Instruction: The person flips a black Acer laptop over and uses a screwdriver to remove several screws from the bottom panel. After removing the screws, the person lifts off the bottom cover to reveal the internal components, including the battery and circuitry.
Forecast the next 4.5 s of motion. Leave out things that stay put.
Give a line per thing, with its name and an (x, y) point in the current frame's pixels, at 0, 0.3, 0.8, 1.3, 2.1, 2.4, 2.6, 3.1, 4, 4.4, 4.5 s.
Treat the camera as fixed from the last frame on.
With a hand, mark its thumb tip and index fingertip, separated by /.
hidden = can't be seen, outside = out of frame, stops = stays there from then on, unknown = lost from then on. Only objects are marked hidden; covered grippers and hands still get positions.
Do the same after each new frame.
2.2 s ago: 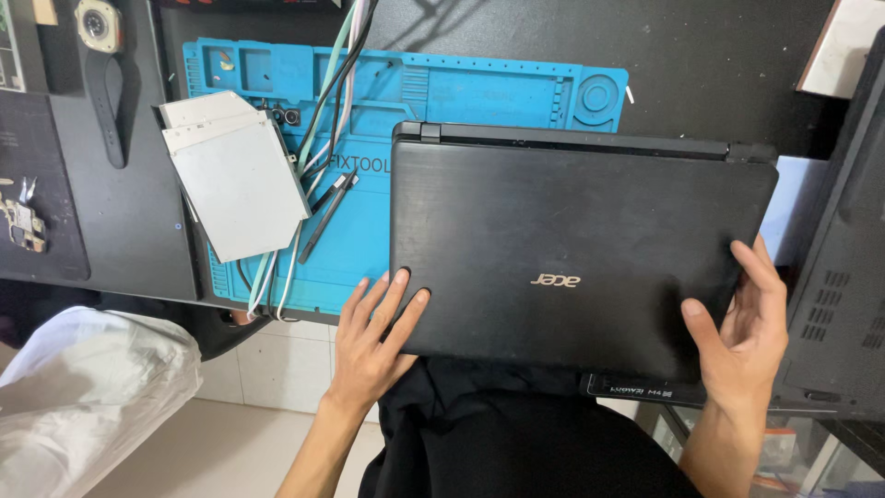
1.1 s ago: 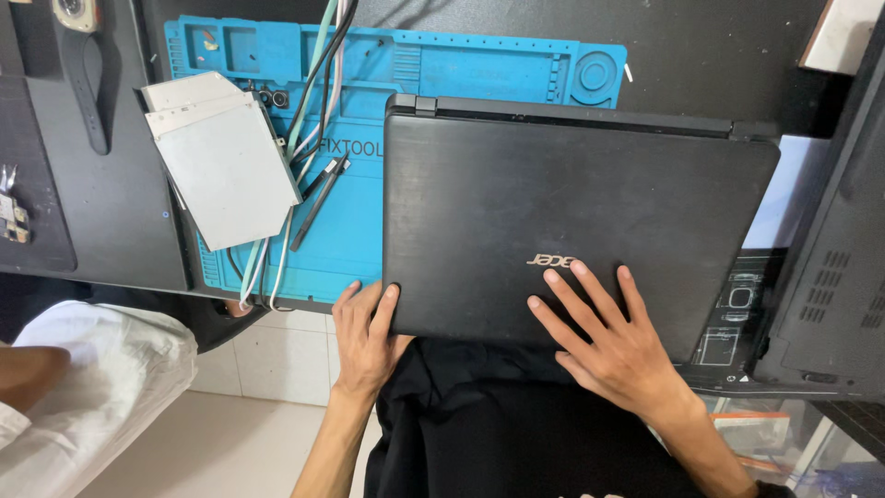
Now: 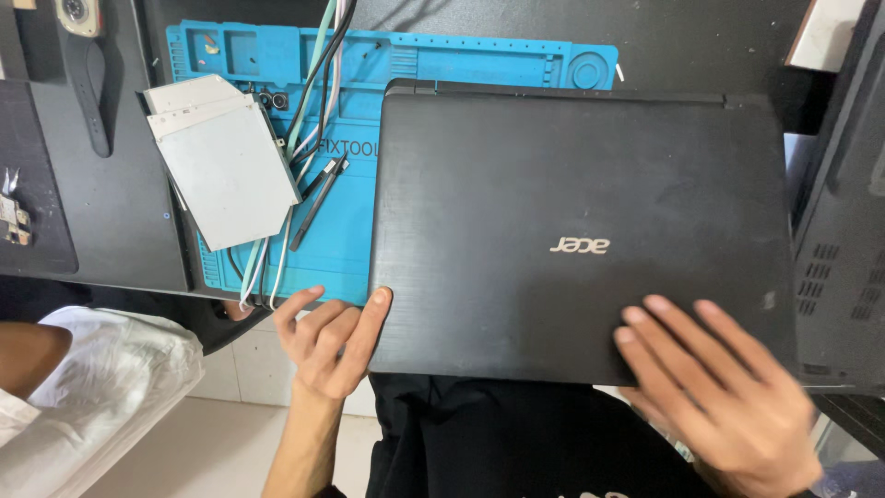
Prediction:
black Acer laptop: (581, 232) (600, 223) (610, 91) (587, 60) (540, 161) (538, 191) (545, 185) (555, 199) (554, 185) (557, 198) (561, 196)
left hand: (380, 296)/(385, 292) (406, 308)/(368, 263) (393, 192)/(341, 81) (405, 139)/(364, 59) (371, 141)/(358, 108) (366, 158)/(367, 148) (365, 165)/(372, 151) (354, 214)/(383, 174) (332, 225)/(362, 183) (362, 362)/(342, 234) (394, 344)/(355, 231)
right hand: (627, 384)/(628, 335) (755, 360)/(803, 312) outside outside (768, 91)/(788, 58) (704, 147)/(706, 96) (723, 164)/(735, 85) (742, 189)/(743, 103) (756, 218)/(766, 139) (780, 224)/(769, 148) (773, 239)/(776, 159)

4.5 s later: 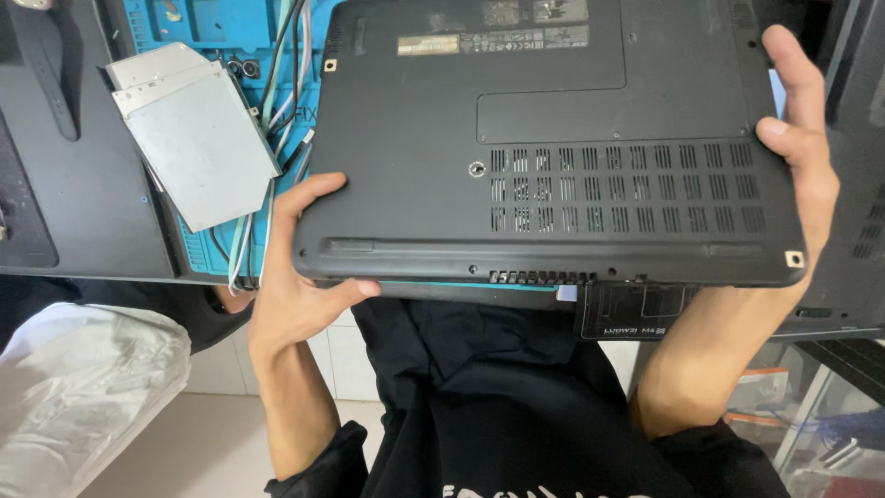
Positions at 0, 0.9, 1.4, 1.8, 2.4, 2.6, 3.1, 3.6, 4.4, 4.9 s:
black Acer laptop: (548, 127) (530, 117) (534, 104) (515, 113) stops
stack of silver optical drives: (192, 137) (192, 137) (192, 137) (192, 137) (195, 120) (190, 115) (170, 93) (173, 103) (182, 88) (133, 77)
left hand: (384, 292)/(333, 180) (394, 242)/(348, 179) (396, 267)/(345, 177) (290, 185)/(274, 177) (280, 187)/(148, 113) (265, 173)/(170, 114) (175, 162)/(127, 82) (232, 198)/(160, 174) (259, 146)/(140, 94) (204, 128)/(120, 86)
right hand: (774, 139)/(772, 56) (659, 156)/(706, 92) (515, 260)/(499, 207) (512, 257)/(490, 210) (512, 261)/(491, 213) (510, 258)/(491, 210) (509, 257)/(488, 207) (508, 261)/(487, 212) (504, 257)/(484, 206) (521, 255)/(484, 203)

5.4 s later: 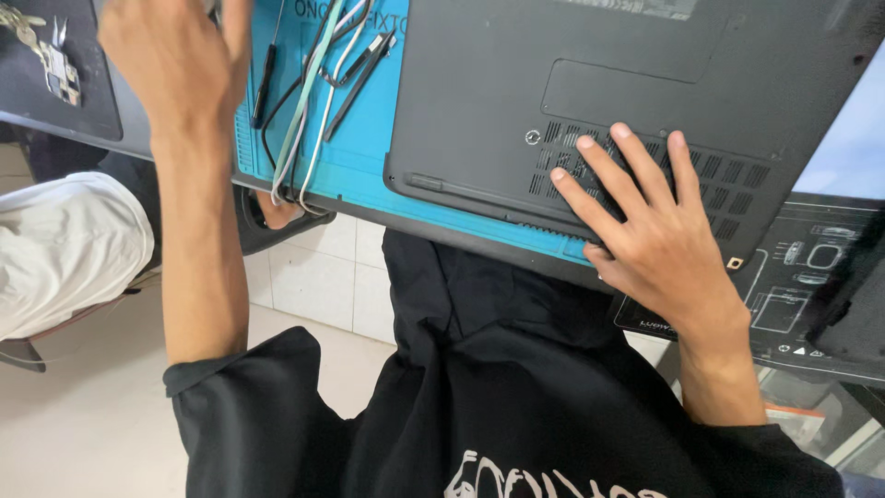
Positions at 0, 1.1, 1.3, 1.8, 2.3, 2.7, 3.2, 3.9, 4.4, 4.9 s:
black-handled screwdriver: (270, 58) (266, 63) (265, 73) (238, 123) (351, 146) (445, 166) (476, 172) (515, 123) (582, 129) hidden
right hand: (587, 247)/(550, 177) (586, 252)/(556, 174) (584, 253)/(554, 174) (579, 252)/(550, 173) (557, 224)/(571, 161) (573, 200)/(577, 187) (563, 191)/(571, 171) (543, 229)/(561, 158) (545, 229)/(561, 158) (548, 224)/(561, 159)

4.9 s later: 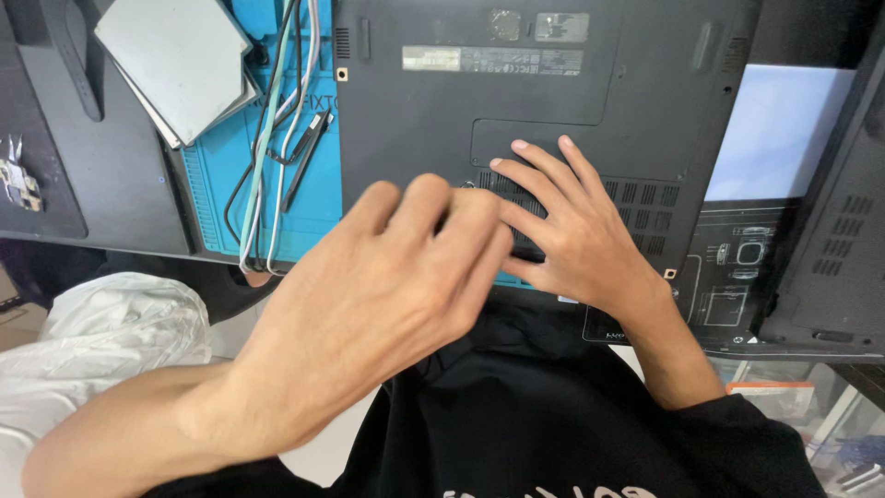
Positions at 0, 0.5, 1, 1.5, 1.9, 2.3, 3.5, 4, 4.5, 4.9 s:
left hand: (438, 243)/(426, 234) (433, 240)/(430, 219) (428, 238)/(417, 238) (420, 233)/(399, 253) (420, 236)/(393, 266) (424, 237)/(399, 267) (408, 246)/(404, 258) (420, 241)/(407, 261) (420, 247)/(415, 264) (428, 247)/(425, 258)

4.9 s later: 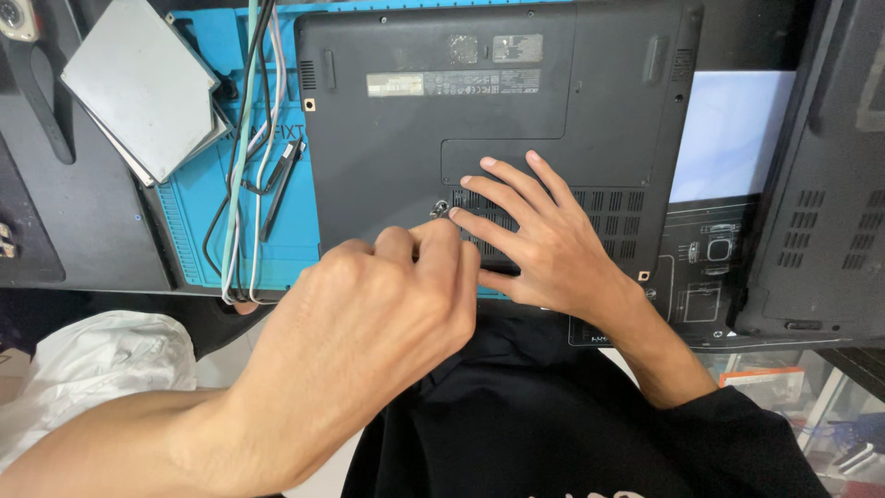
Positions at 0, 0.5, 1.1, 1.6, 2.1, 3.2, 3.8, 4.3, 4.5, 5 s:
left hand: (392, 268)/(388, 280) (388, 271)/(386, 283) (380, 272)/(381, 283) (394, 268)/(395, 260) (387, 268)/(386, 267) (385, 262)/(382, 267) (378, 264)/(367, 284) (378, 268)/(369, 292) (386, 270)/(383, 277) (376, 268)/(375, 289)

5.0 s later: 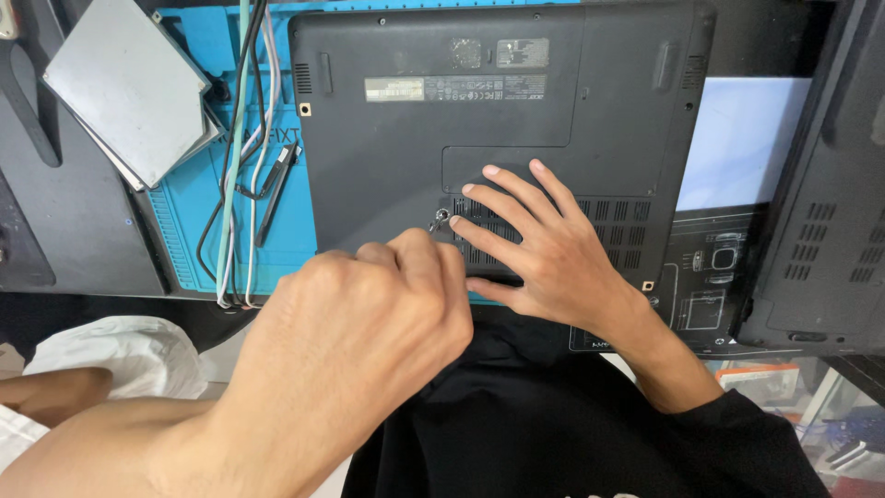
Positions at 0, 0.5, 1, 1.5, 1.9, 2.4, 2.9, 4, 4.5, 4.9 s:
black-handled screwdriver: (433, 228) (433, 226) (434, 224) (442, 232) (436, 229) (429, 224) (435, 229) (408, 243) (421, 231) (410, 238)
left hand: (376, 280)/(375, 302) (406, 272)/(404, 249) (383, 272)/(376, 290) (383, 285)/(375, 308) (401, 282)/(384, 294) (390, 281)/(386, 282) (374, 287)/(363, 315) (335, 301)/(332, 307) (357, 288)/(353, 291) (346, 291)/(341, 301)
right hand: (464, 288)/(457, 227) (466, 283)/(460, 227) (464, 285)/(458, 226) (464, 283)/(458, 226) (475, 297)/(459, 221) (477, 290)/(456, 221) (479, 294)/(455, 222) (475, 254)/(475, 206) (467, 260)/(469, 211) unknown

